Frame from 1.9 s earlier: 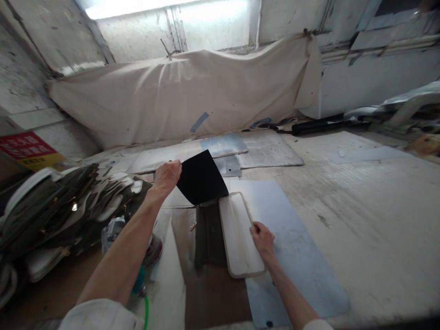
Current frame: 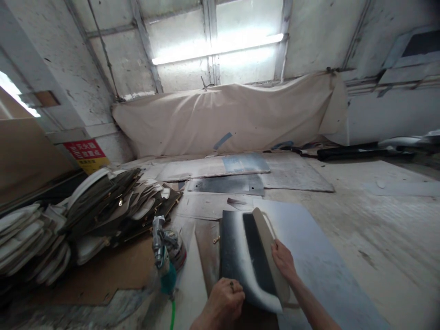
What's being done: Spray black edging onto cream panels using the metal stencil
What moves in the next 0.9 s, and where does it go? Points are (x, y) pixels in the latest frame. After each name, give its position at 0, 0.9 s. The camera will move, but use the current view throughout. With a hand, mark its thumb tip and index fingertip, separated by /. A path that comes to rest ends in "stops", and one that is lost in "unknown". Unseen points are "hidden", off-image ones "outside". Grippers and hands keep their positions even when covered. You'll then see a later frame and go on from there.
left hand: (238, 295)/(240, 303) (245, 316)/(239, 317)
right hand: (272, 244)/(271, 249) (250, 248)/(252, 241)

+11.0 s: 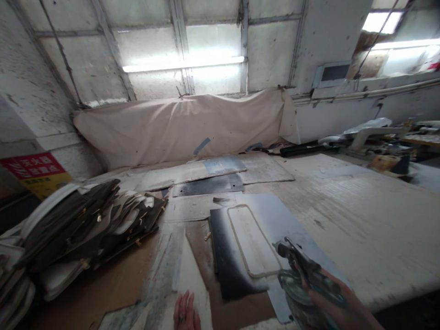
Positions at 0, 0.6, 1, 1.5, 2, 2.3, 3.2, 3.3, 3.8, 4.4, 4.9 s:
spray gun with green hose: (304, 281) (289, 296) (291, 302) (303, 302) (315, 302) (318, 309) outside outside outside outside outside
left hand: (192, 311)/(193, 296) (190, 314)/(191, 298) (190, 315)/(192, 298) (190, 315)/(192, 298) (191, 314)/(192, 298) (191, 315)/(192, 298) (194, 319)/(196, 302) (196, 321)/(198, 305) (197, 322)/(199, 304) (200, 323)/(201, 305) (199, 326)/(200, 308)
right hand: (307, 289)/(302, 282) (291, 306)/(289, 305) (294, 313)/(292, 311) (304, 310)/(300, 303) (317, 310)/(312, 301) (323, 321)/(319, 305) outside outside outside/(306, 329) outside outside

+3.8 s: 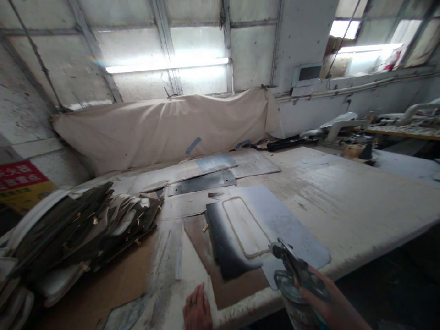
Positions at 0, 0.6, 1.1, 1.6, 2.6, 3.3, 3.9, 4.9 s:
spray gun with green hose: (298, 280) (314, 281) (305, 294) (298, 301) (337, 307) (320, 322) (330, 325) (318, 305)
right hand: (296, 284)/(289, 276) (314, 289)/(308, 276) (307, 305)/(302, 300) (301, 313)/(290, 293) (338, 316)/(325, 301) outside/(317, 327) outside/(319, 320) (317, 310)/(309, 300)

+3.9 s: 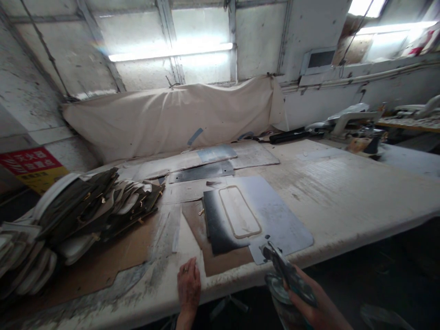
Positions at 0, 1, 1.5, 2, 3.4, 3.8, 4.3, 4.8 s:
spray gun with green hose: (284, 280) (278, 266) (249, 225) (243, 208) (271, 278) (270, 283) (277, 286) (292, 283)
right hand: (282, 284)/(277, 277) (276, 269)/(271, 263) (247, 218)/(247, 220) (240, 200)/(241, 203) (275, 289)/(269, 274) (271, 295)/(265, 283) (279, 298)/(272, 283) (295, 294)/(288, 278)

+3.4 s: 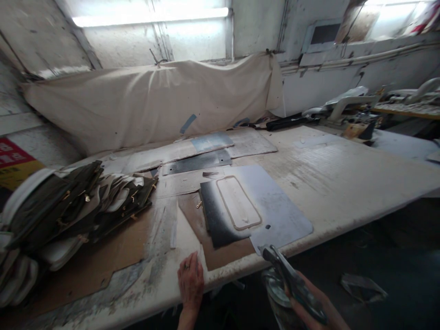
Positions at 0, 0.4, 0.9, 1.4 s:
spray gun with green hose: (285, 284) (285, 291) (293, 294) (309, 288)
right hand: (291, 297)/(281, 278) (288, 306)/(279, 290) (297, 309)/(287, 290) (314, 302)/(303, 282)

